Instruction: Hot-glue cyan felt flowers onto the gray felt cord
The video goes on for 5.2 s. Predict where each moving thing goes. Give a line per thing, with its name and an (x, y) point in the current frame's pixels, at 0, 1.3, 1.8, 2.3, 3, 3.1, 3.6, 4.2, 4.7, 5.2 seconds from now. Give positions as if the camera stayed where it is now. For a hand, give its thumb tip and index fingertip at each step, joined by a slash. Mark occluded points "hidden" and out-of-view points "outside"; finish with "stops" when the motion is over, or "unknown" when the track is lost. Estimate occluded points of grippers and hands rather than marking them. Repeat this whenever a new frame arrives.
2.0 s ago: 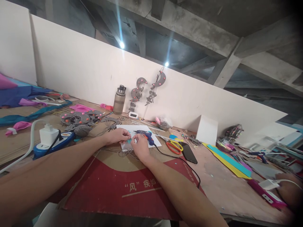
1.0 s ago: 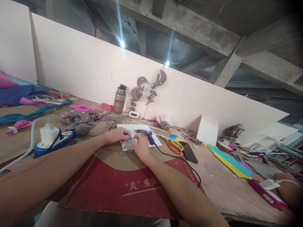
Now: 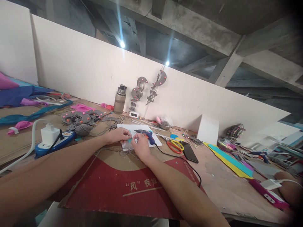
cyan felt flower: (130, 141) (130, 140) (130, 140) (130, 140) (134, 135) (134, 135) (133, 133) (134, 135) (128, 131) hidden
gray felt cord: (125, 151) (125, 152) (125, 152) (125, 152) (127, 152) (128, 151) (127, 150) (128, 151) (128, 151) (123, 129)
left hand: (132, 138)/(131, 140) (132, 138)/(130, 140) (132, 138)/(131, 140) (133, 137)/(131, 139) (134, 135)/(135, 136) (135, 135)/(135, 136) (133, 133)/(132, 134) (134, 135)/(135, 135) (132, 134)/(133, 135) unknown
right hand: (135, 139)/(133, 140) (134, 139)/(133, 140) (135, 139)/(133, 140) (135, 138)/(133, 139) (137, 135)/(136, 135) (137, 135)/(136, 135) (136, 135)/(135, 133) (137, 135)/(136, 136) (136, 136)/(136, 133) (129, 139)/(124, 138)

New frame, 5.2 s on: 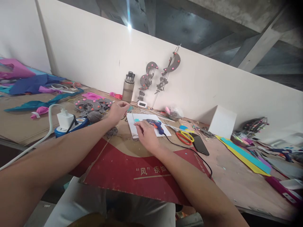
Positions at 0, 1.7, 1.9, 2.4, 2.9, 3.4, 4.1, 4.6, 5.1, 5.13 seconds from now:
blue hot glue gun: (157, 124) (162, 113) (160, 113) (154, 111) (151, 112) stops
gray felt cord: (132, 117) (128, 139) stops
right hand: (138, 127)/(133, 126) (160, 120)/(163, 117) unknown

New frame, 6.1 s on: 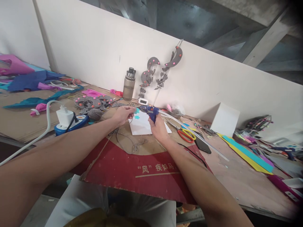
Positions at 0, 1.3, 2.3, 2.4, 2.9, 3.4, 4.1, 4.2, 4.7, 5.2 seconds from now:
blue hot glue gun: (151, 111) (151, 111) (153, 112) (154, 113) (157, 118) (150, 120) stops
cyan felt flower: (137, 110) (137, 111) (136, 109) (136, 109) (140, 112) (140, 112) (146, 116) stops
gray felt cord: (130, 137) (130, 138) (130, 138) (129, 138) (130, 133) (131, 132) (134, 143) stops
left hand: (137, 109)/(135, 112) (137, 109)/(135, 112) (136, 109)/(133, 110) (135, 109)/(133, 110) (140, 112)/(139, 112) (140, 113)/(139, 113) (146, 116)/(145, 113) (147, 116)/(146, 114) stops

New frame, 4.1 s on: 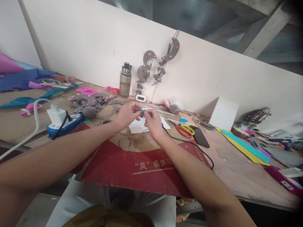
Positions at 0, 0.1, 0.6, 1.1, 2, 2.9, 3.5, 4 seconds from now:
left hand: (143, 112)/(141, 109) (144, 112)/(142, 110) (144, 112)/(142, 112) (144, 110)/(142, 111) (145, 113)/(143, 114) (133, 109)/(131, 112) (134, 109)/(135, 110) (136, 107)/(137, 112)

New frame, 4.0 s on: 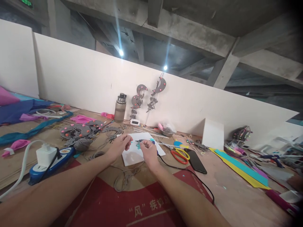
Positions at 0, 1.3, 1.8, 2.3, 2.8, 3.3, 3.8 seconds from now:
blue hot glue gun: (152, 142) (152, 142) (152, 142) (152, 142) (140, 143) (148, 143) (153, 135)
cyan felt flower: (139, 145) (138, 145) (135, 143) (125, 133) (121, 129) (128, 133) (129, 133)
gray felt cord: (125, 175) (125, 175) (123, 174) (130, 167) (127, 157) (124, 162) (125, 162)
left hand: (131, 137)/(132, 141) (139, 143)/(139, 144) (136, 140)/(135, 141) (125, 131)/(124, 133) (121, 127)/(118, 128) (128, 131)/(127, 132) (128, 132)/(127, 132)
right hand: (141, 143)/(140, 145) (140, 143)/(139, 145) (140, 143)/(140, 142) (138, 142)/(135, 146) (142, 141)/(143, 134) (152, 150)/(153, 150) (153, 143)/(156, 139)

